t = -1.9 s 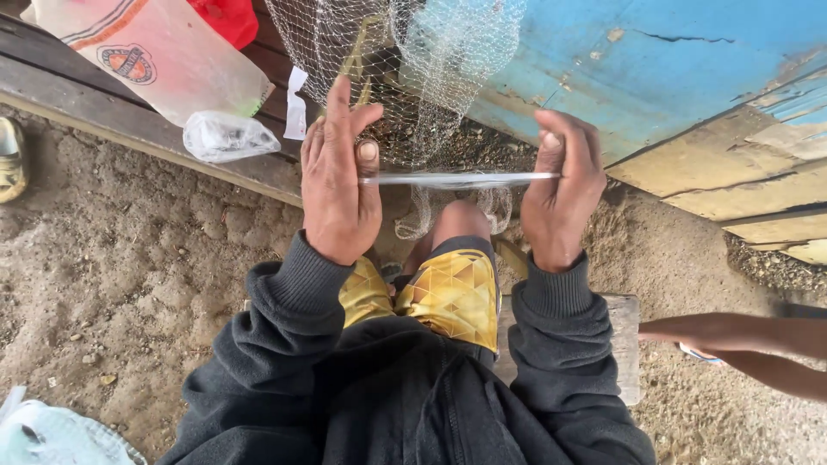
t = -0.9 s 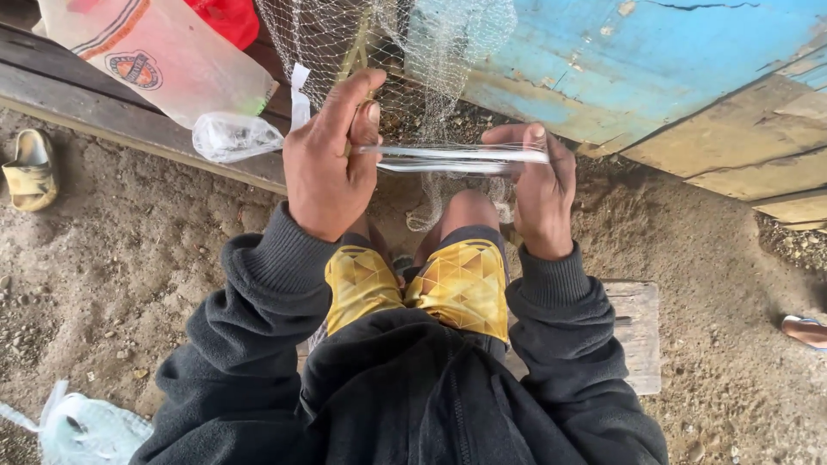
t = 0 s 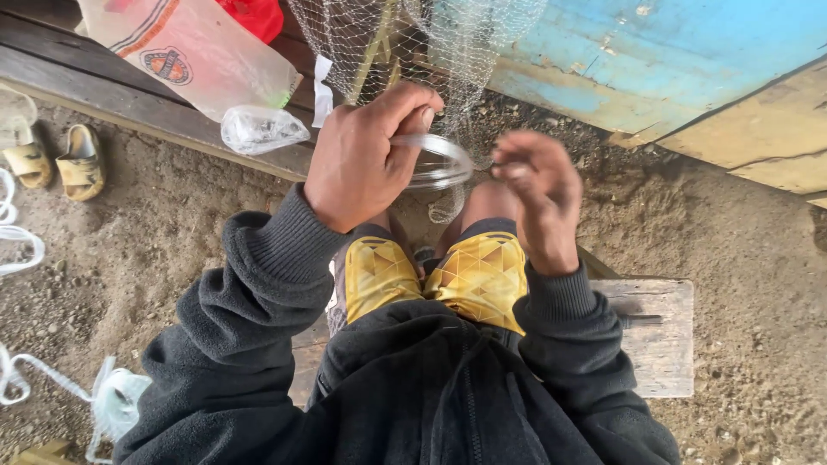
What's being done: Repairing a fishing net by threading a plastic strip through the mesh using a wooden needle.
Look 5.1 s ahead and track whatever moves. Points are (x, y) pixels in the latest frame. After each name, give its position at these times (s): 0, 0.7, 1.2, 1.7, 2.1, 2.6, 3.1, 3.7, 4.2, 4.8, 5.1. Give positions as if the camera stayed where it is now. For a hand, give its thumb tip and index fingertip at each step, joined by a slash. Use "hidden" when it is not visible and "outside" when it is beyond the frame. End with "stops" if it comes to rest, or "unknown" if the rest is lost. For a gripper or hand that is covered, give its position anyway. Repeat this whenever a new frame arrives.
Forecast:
coil of clear plastic line: (426, 161) (533, 204) (553, 191) (614, 169) (654, 156) (643, 162) (605, 162) (522, 178) (489, 168) (521, 172) (526, 182)
left hand: (423, 111)/(433, 108) (492, 218)/(509, 179) (518, 239)/(524, 186) (510, 244)/(507, 188) (564, 262)/(561, 187) (490, 236)/(509, 241) (456, 240)/(468, 231) (410, 250)/(388, 144) (482, 224)/(485, 177) (486, 207)/(485, 197) (491, 210)/(490, 202)
right hand: (512, 166)/(510, 142) (514, 204)/(532, 159) (597, 182)/(560, 170) (667, 146)/(649, 147) (720, 147)/(694, 149) (683, 147)/(659, 154) (634, 149)/(611, 159) (549, 137)/(536, 146) (524, 131)/(507, 134) (567, 153)/(556, 152) (576, 171)/(567, 169)

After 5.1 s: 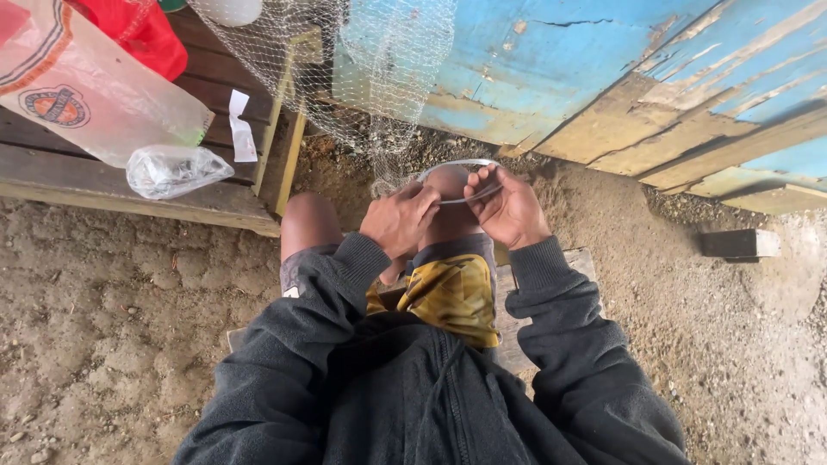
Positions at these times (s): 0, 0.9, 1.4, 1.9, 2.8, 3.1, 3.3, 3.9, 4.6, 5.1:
coil of clear plastic line: (459, 182) (446, 183) (467, 194) (476, 192) (504, 148) (534, 135) (553, 136) (582, 225) (566, 262) (559, 273)
left hand: (435, 210)/(432, 203) (424, 227)/(424, 206) (357, 208)/(348, 188) (343, 216)/(339, 202) (231, 214)/(235, 201) (265, 195)/(281, 175) (367, 149)/(376, 83) (590, 184)/(589, 192) (572, 212)/(570, 212) (577, 215)/(571, 224)
right hand: (496, 168)/(488, 166) (470, 171)/(461, 172) (483, 163)/(478, 165) (504, 168)/(497, 169) (544, 113)/(532, 122) (609, 108)/(579, 119) (607, 119)/(565, 130) (647, 212)/(629, 225) (624, 265)/(613, 273) (639, 277)/(632, 251)

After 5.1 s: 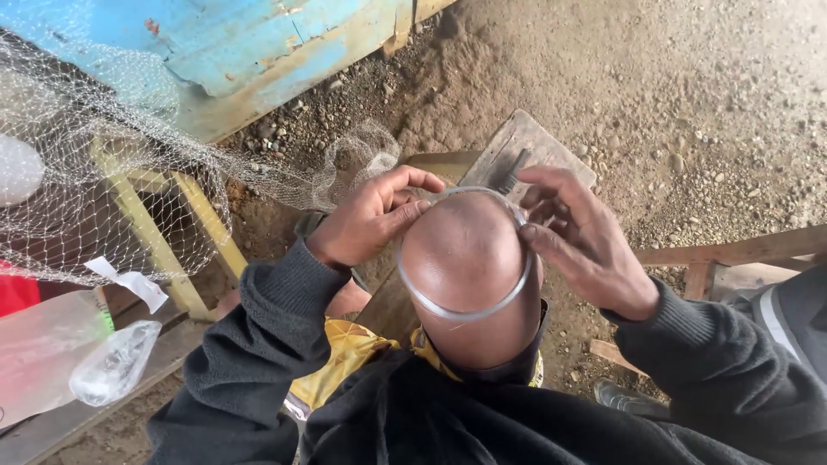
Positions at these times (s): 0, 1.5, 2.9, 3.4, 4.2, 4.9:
coil of clear plastic line: (465, 253) (438, 244) (446, 251) stops
left hand: (429, 203)/(444, 191) (342, 294)/(345, 276) (391, 268)/(423, 280) (409, 285)/(406, 294) (405, 292)/(411, 270) (337, 317)/(356, 302)
right hand: (530, 230)/(515, 186) (533, 243)/(518, 230) (581, 188)/(562, 179) (570, 178)/(552, 173) (566, 181)/(546, 179) (554, 207)/(529, 203)

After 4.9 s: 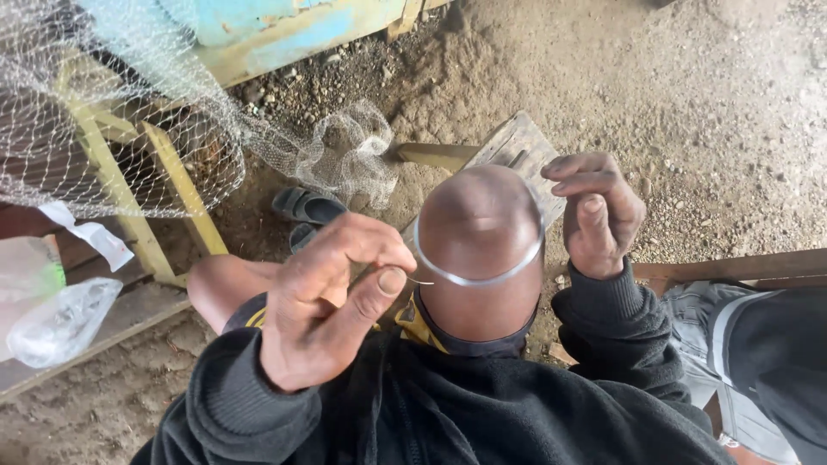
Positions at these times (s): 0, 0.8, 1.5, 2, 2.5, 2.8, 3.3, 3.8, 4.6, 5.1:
coil of clear plastic line: (478, 230) (478, 230) (515, 248) (562, 328) (569, 289) (574, 264) (567, 258) (561, 262) (561, 253) (571, 257)
left hand: (392, 277)/(406, 266) (231, 162)/(241, 162) (433, 240)/(445, 239) (482, 293)/(492, 288) (502, 266)/(514, 264) (510, 251)/(518, 250) (488, 239)/(495, 245) (482, 244)/(486, 252) (487, 291)/(488, 292) (495, 306)/(498, 307)
right hand: (589, 199)/(559, 195) (601, 217)/(568, 198) (630, 218)/(604, 213) (680, 294)/(655, 283) (655, 282)/(632, 274) (653, 273)/(625, 266) (647, 271)/(597, 262) (651, 276)/(600, 274) (641, 321)/(595, 305) (652, 337)/(602, 315)

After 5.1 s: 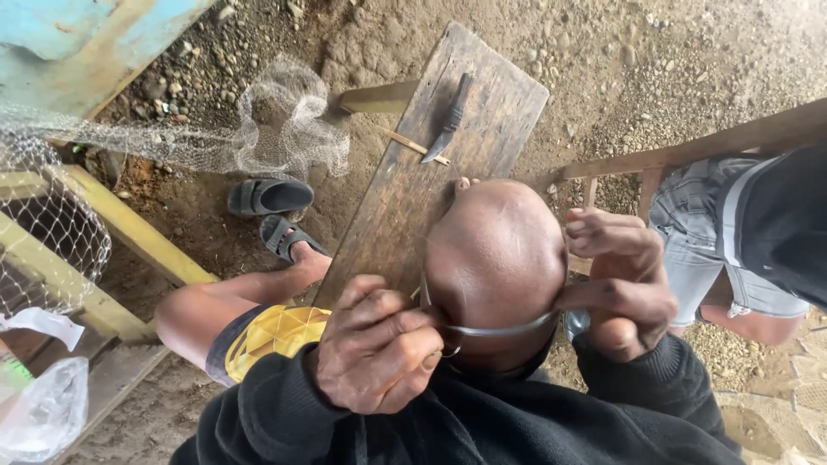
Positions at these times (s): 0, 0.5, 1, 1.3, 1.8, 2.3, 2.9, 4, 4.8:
wooden netting needle: (415, 146) (415, 146) (429, 151) (442, 127) (489, 45) (544, 84) (582, 111) (501, 21) (504, 33)
left hand: (427, 344)/(434, 339) (232, 233)/(242, 240) (136, 287)/(156, 296) (93, 260)/(122, 279) (225, 177)/(233, 177) (275, 184)/(288, 182) (372, 152)/(412, 163) (406, 123)/(399, 136) (429, 94)/outside
right hand: (616, 334)/(564, 298) (509, 113)/(500, 113) (383, 134)/(377, 122) (375, 111)/(380, 114) (476, 11)/outside (542, 52)/(518, 49) (583, 107)/(565, 106) (483, 43)/(450, 32) (454, 73)/(458, 85)

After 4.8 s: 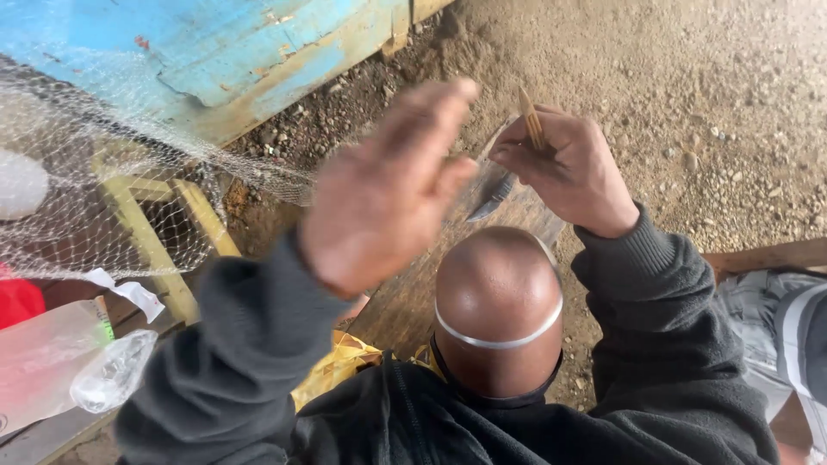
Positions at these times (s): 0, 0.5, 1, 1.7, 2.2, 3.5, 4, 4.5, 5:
wooden netting needle: (534, 130) (515, 137) (492, 129) (479, 141) (481, 142) (477, 137) (476, 145) (462, 147) (461, 149)
left hand: (467, 161)/(459, 85) (465, 167)/(477, 155) (451, 150)/(475, 137) (454, 143)/(452, 142) (441, 140)/(448, 132) (469, 201)/(487, 179) (461, 132)/(465, 137) (424, 134)/(426, 141) (428, 137)/(423, 150)
right hand: (492, 153)/(495, 162) (491, 163)/(470, 166) (502, 146)/(477, 158) (499, 161)/(481, 178) (498, 154)/(476, 166) (492, 147)/(484, 141) (485, 160)/(470, 157) (488, 153)/(475, 150) (489, 161)/(478, 150)

